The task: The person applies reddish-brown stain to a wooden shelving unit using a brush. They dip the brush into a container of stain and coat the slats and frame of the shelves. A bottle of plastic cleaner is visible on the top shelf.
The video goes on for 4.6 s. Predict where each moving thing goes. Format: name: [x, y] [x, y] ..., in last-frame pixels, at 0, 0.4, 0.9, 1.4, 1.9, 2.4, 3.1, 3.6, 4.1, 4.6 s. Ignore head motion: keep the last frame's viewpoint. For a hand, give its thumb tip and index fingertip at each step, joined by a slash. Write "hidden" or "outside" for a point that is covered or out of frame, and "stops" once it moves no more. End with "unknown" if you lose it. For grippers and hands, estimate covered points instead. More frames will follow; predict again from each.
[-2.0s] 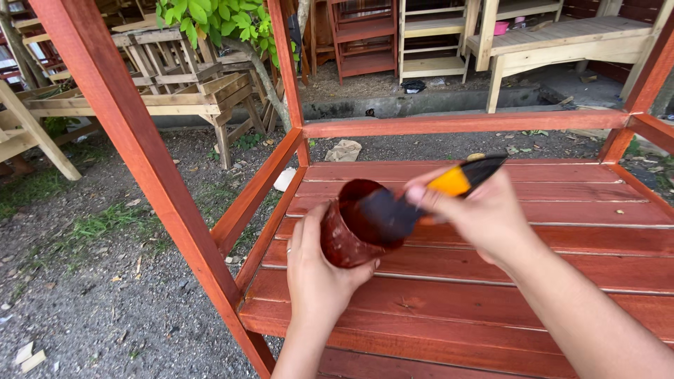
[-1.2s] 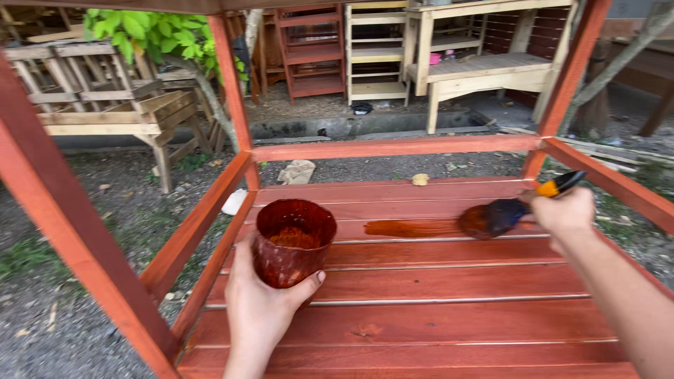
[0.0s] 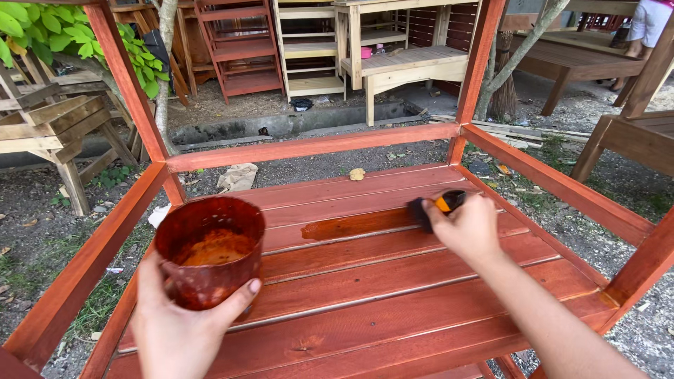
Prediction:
cut plastic bottle cup of stain: [211, 253] [256, 242] [255, 235] [231, 245] [169, 253] [146, 272] [122, 284] [130, 289] [128, 299] [126, 312]
paintbrush with yellow and black handle: [435, 207] [481, 198] [483, 193] [510, 182] [362, 214] [379, 201] [229, 213] [261, 208] [251, 207] [185, 245]
left hand: [254, 282]/[180, 245] [292, 273]/[229, 238] [292, 268]/[225, 225] [270, 278]/[199, 240] [219, 276]/[138, 244] [198, 285]/[111, 269] [177, 291]/[80, 285] [182, 298]/[80, 294] [182, 302]/[57, 307] [185, 315]/[26, 319]
right hand: [432, 204]/[443, 211] [468, 200]/[473, 197] [486, 193]/[494, 192] [494, 178]/[504, 176] [362, 218]/[363, 213] [375, 192]/[378, 192] [219, 206]/[224, 208] [252, 198]/[256, 198] [245, 210]/[244, 205] [183, 263]/[169, 255]

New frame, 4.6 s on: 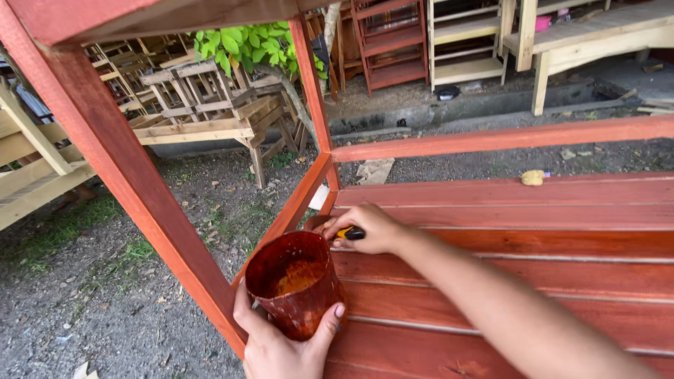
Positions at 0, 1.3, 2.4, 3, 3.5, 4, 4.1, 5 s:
cut plastic bottle cup of stain: [296, 284] [298, 286] [300, 286] [316, 288] [356, 278] [362, 278] stops
paintbrush with yellow and black handle: [339, 231] [357, 234] [379, 227] [626, 237] [594, 246] [510, 245] [444, 258] [630, 350]
left hand: [340, 300]/[236, 272] [345, 303]/[242, 270] [348, 309]/[253, 272] [354, 316]/[256, 278] [388, 308]/[299, 256] [383, 311]/[283, 273] [375, 313]/[283, 280] [531, 329]/[488, 268]
right hand: [336, 247]/[326, 238] [358, 248]/[347, 245] [383, 242]/[376, 238] [610, 249]/[616, 242] [571, 254]/[564, 230] [483, 257]/[483, 236] [430, 273]/[424, 249] [659, 330]/[650, 274]

